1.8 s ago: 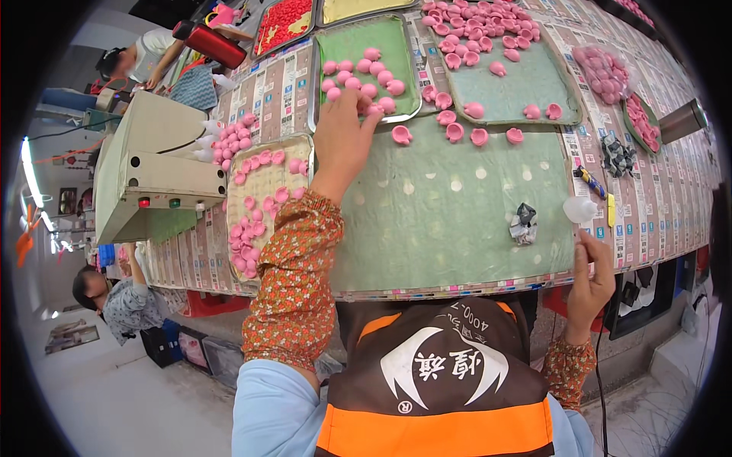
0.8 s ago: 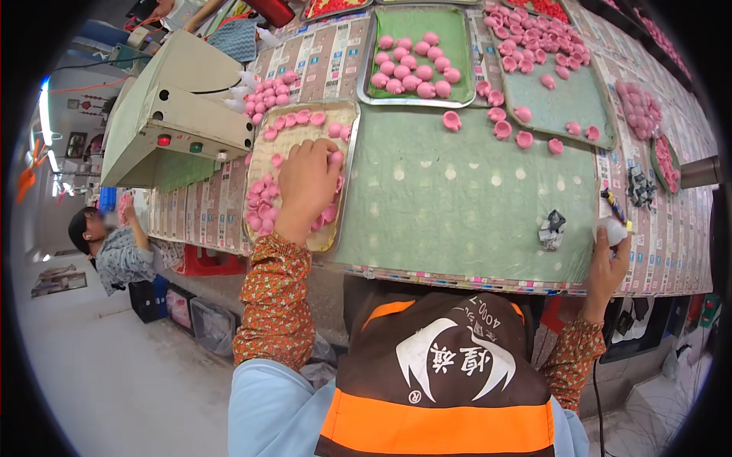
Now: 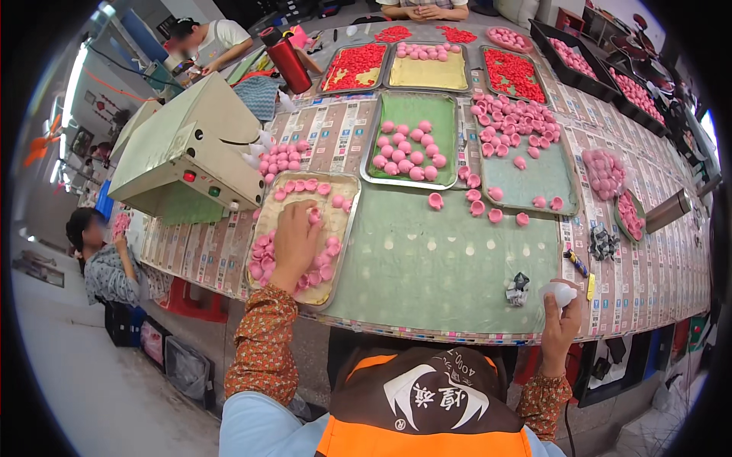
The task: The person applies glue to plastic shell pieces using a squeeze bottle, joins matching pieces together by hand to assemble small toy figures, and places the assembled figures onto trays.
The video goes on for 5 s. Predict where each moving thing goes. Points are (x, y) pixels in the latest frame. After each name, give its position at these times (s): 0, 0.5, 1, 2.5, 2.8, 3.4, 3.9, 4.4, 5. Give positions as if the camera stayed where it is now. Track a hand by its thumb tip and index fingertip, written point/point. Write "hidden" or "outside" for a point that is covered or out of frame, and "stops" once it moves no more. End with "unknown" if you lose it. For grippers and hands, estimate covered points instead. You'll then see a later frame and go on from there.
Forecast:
white glue squeeze bottle: (558, 294) (540, 297) (493, 314) (473, 327) (472, 329) (487, 346) (478, 365) stops
pink plastic shell half: hidden (290, 221) (412, 301) (449, 339) (446, 339) (433, 331) (436, 337) (439, 340) (440, 343)
left hand: (320, 223)/(314, 211) (293, 227)/(289, 218) (413, 311)/(418, 297) (439, 342)/(452, 329) (439, 343)/(449, 331) (423, 331)/(442, 318) (428, 338)/(443, 322) (430, 342)/(445, 325) (432, 344)/(447, 330)
right hand: (550, 295)/(556, 286) (532, 299)/(538, 290) (477, 319)/(485, 300) (451, 339)/(463, 319) (452, 338)/(470, 315) (480, 359)/(492, 334) (464, 380)/(476, 360) (462, 376)/(471, 356) (471, 369)/(480, 355)

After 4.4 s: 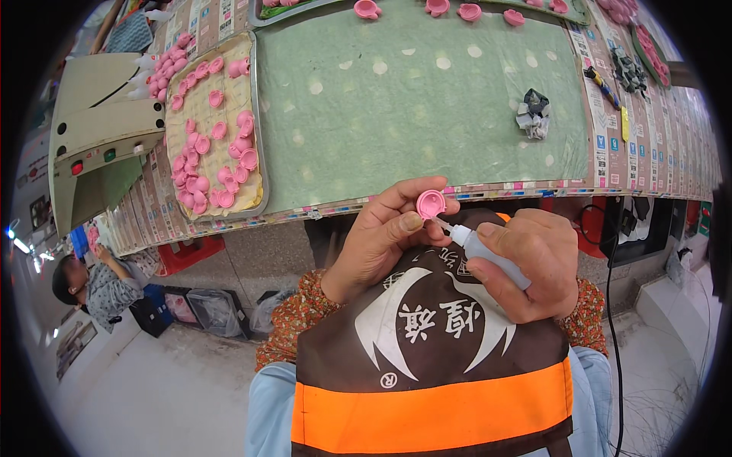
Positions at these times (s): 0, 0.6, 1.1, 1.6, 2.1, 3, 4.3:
white glue squeeze bottle: (495, 257) (500, 247) (504, 246) (504, 250) (499, 245) (503, 248) (586, 95)
left hand: (417, 213)/(436, 178) (420, 215)/(440, 184) (412, 206)/(436, 181) (406, 197)/(438, 178) (411, 197)/(442, 183) (415, 204)/(436, 179) (405, 200)/(435, 177)
right hand: (476, 264)/(486, 236) (488, 249)/(500, 228) (494, 246)/(507, 230) (494, 254)/(506, 234) (485, 251)/(499, 229) (488, 254)/(504, 232) (571, 90)/(582, 78)

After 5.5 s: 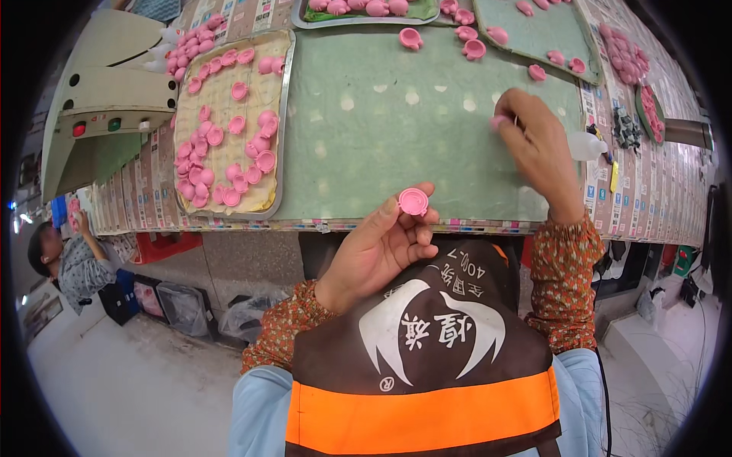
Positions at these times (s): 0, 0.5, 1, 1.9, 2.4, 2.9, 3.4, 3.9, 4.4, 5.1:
pink plastic shell half: (413, 202) (422, 213) (426, 216) (439, 237) (437, 237) (438, 239) (442, 239) (441, 235) (439, 240) (437, 245)
pink plastic shell half: (500, 122) (489, 143) (478, 172) (451, 237) (449, 238) (450, 240) (450, 239) (447, 236) (445, 240) (444, 245)
left hand: (384, 197)/(426, 189) (401, 217)/(430, 193) (411, 226)/(427, 192) (438, 252)/(441, 218) (437, 251)/(437, 220) (437, 255)/(434, 225) (439, 255)/(436, 225) (439, 249)/(441, 220) (438, 252)/(443, 218) (436, 263)/(432, 231)
right hand: (504, 118)/(509, 115) (497, 156)/(506, 132) (485, 181)/(491, 162) (454, 253)/(463, 223) (453, 255)/(458, 224) (456, 259)/(456, 225) (455, 257)/(459, 226) (452, 251)/(462, 228) (440, 256)/(448, 217) (449, 258)/(445, 222)

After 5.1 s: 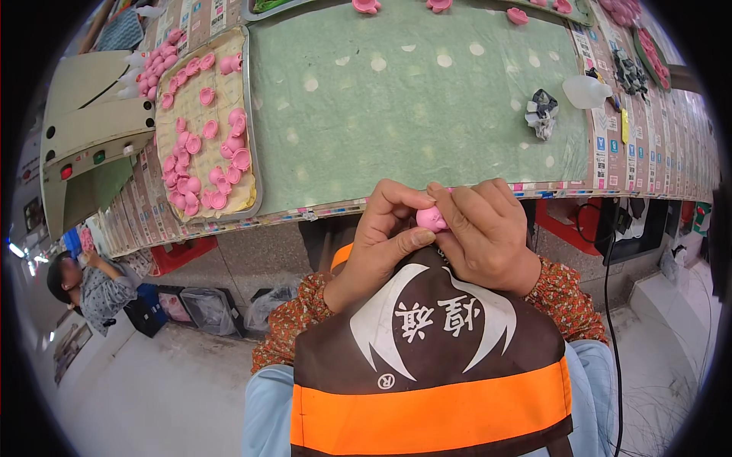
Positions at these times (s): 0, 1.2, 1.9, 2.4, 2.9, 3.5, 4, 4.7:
pink plastic shell half: (429, 218) (426, 212) (427, 212) (425, 216) (419, 203) (423, 210) (428, 218) (425, 209)
pink plastic shell half: (433, 218) (431, 212) (430, 212) (427, 216) (423, 203) (426, 210) (431, 218) (429, 210)
crumpled black and white rag: (541, 114) (541, 114) (534, 112) (433, 207) (523, 122) (528, 133) stops
left hand: (429, 238)/(421, 203) (424, 222)/(409, 192) (437, 231)/(423, 189) (433, 232)/(415, 189) (416, 212)/(426, 180) (417, 216)/(414, 185) (423, 228)/(418, 199) (424, 219)/(418, 192)
right hand: (447, 230)/(432, 192) (438, 222)/(432, 183) (539, 124)/(537, 102) (448, 221)/(436, 204) (546, 124)/(545, 100) (431, 229)/(424, 176) (435, 231)/(433, 192) (437, 222)/(436, 184)

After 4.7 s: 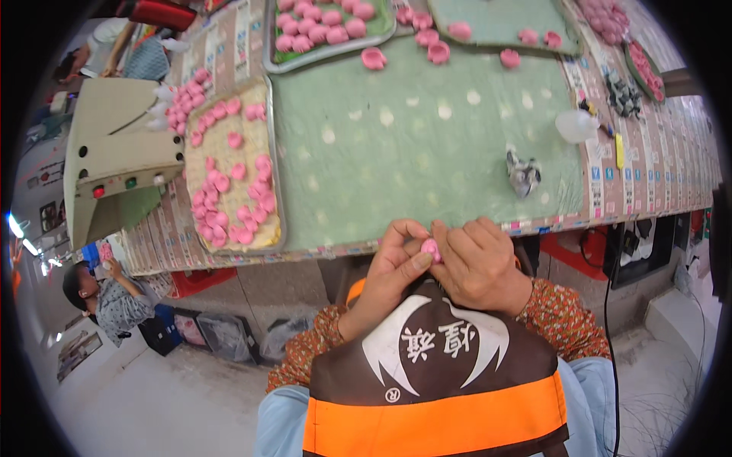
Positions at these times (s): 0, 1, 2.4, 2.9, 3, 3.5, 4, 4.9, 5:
white glue squeeze bottle: (576, 126) (576, 126) (576, 126) (576, 126) (576, 126) (576, 126) (576, 126) (556, 252) (548, 250)
pink plastic shell half: (429, 249) (299, 32) hidden hidden hidden hidden hidden hidden hidden
pink plastic shell half: (432, 249) (299, 32) hidden hidden hidden hidden hidden hidden hidden
dark blue patterned lighter: (598, 121) (598, 121) (587, 109) (611, 133) (613, 145) (609, 178) (613, 222) (578, 273) (573, 273)
left hand: (427, 258)/(423, 233) (325, 43)/(312, 34) outside outside outside unknown
right hand: (440, 260)/(437, 226) (515, 211)/(517, 193) (588, 122)/(594, 104) (603, 137)/(600, 129) (609, 150)/(603, 141) (625, 168)/(605, 163) (628, 217)/(604, 211) (592, 259)/(572, 265) (586, 258)/(568, 264)

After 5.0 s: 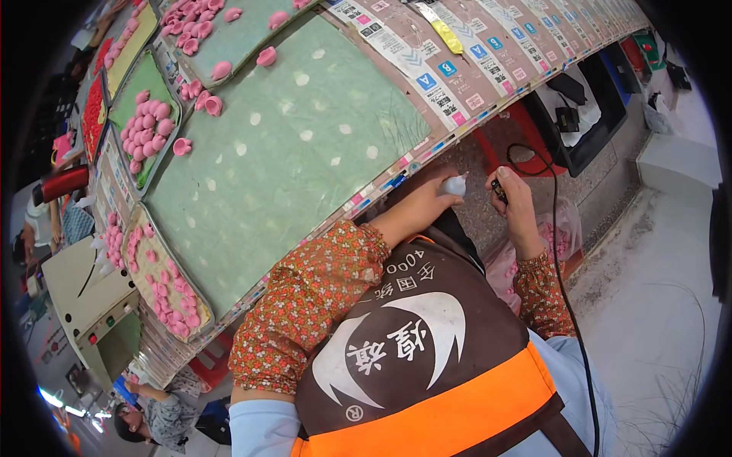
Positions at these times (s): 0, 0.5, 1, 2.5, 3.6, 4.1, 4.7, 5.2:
white glue squeeze bottle: (454, 186) (458, 191) (459, 190) (460, 190) (477, 199) (482, 205) (290, 179) (255, 174)
dark blue patterned lighter: (500, 192) (489, 190) (487, 185) (504, 81) (475, 57) stops
left hand: (463, 202)/(460, 182) (461, 206)/(459, 190) (464, 207)/(461, 189) (465, 207)/(463, 189) (467, 207)/(485, 187) (476, 218)/(491, 194) (316, 190)/(286, 158) (273, 178)/(251, 163)
right hand: (506, 168)/(491, 185) (493, 172)/(485, 181) (491, 168)/(485, 176) (503, 82)/(504, 65) (441, 218)/(441, 192) (405, 211)/(395, 194) (396, 231)/(390, 226) (440, 110)/(472, 117)

